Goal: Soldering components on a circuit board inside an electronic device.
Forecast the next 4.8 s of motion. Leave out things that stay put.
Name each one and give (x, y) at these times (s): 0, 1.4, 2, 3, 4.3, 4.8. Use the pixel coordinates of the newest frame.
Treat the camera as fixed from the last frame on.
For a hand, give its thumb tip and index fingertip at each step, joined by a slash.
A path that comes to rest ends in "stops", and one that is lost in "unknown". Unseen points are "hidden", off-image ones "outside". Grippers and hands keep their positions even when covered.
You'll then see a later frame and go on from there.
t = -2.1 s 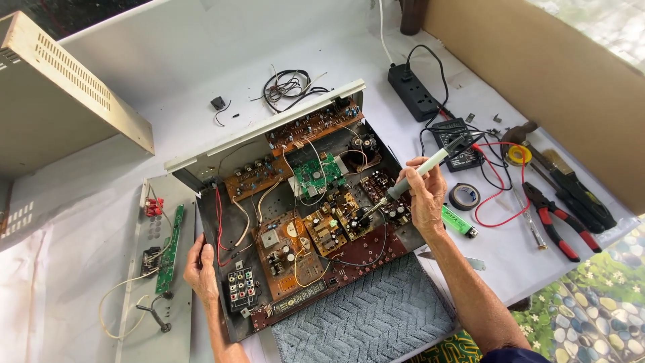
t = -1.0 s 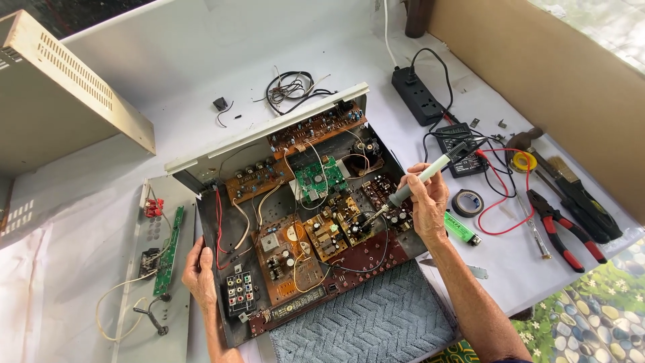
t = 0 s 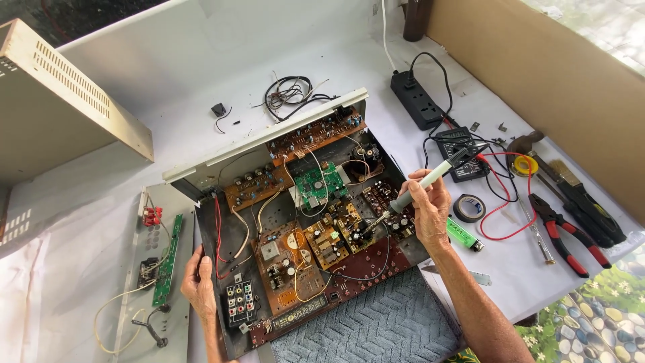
soldering iron with grey and pale green handle: (424, 183) (422, 181) (415, 190) (413, 186) stops
right hand: (412, 183)/(411, 178) (409, 184)/(409, 179) (407, 177)/(409, 169) (403, 186)/(409, 183) (398, 188)/(406, 185) (398, 187)/(406, 185)

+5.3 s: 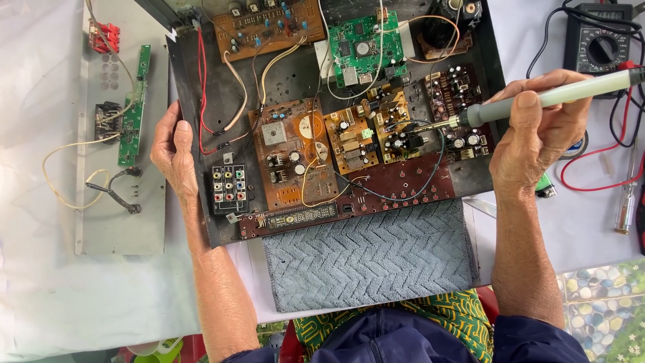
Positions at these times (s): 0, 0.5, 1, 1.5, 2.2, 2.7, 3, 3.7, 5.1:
soldering iron with grey and pale green handle: (540, 99) (521, 101) (514, 100) (515, 98) (523, 103) (534, 103) (531, 104) (537, 102) (524, 94)
right hand: (528, 91)/(536, 91) (507, 94)/(516, 91) (502, 95)/(511, 92) (504, 92)/(512, 90) (509, 99)/(520, 93) (523, 96)/(531, 92) (519, 98)/(528, 91) (524, 97)/(534, 89) (510, 88)/(523, 86)

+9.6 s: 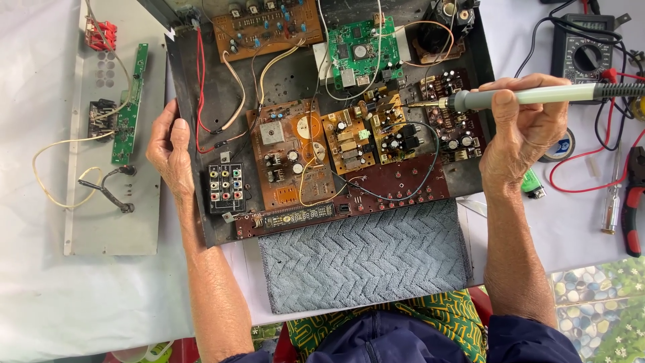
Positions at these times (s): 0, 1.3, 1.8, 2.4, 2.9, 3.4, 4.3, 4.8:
soldering iron with grey and pale green handle: (519, 97) (513, 97) (514, 96) (551, 95) (566, 94) (558, 94) (583, 94) (560, 96)
right hand: (507, 89)/(518, 91) (496, 87)/(507, 90) (499, 85)/(507, 86) (550, 81)/(554, 85) (556, 77)/(561, 81) (549, 78)/(552, 80) (579, 78)/(582, 79) (549, 79)/(553, 80)

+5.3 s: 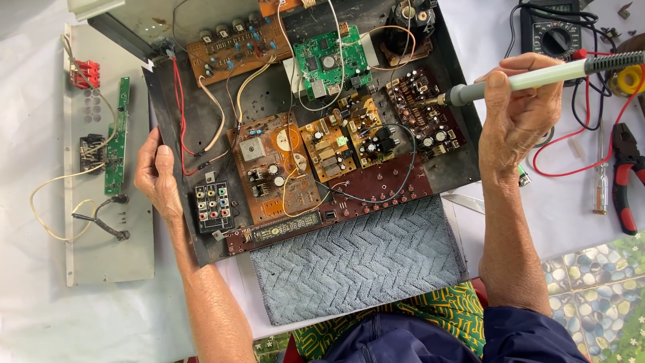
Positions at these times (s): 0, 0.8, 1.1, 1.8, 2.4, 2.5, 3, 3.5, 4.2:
right hand: (501, 70)/(504, 69) (506, 69)/(511, 68) (500, 71)/(505, 69) (499, 72)/(504, 71) (490, 74)/(496, 73) (487, 75)/(492, 73) (500, 70)/(508, 71) (500, 76)/(501, 76) (494, 76)/(497, 76)

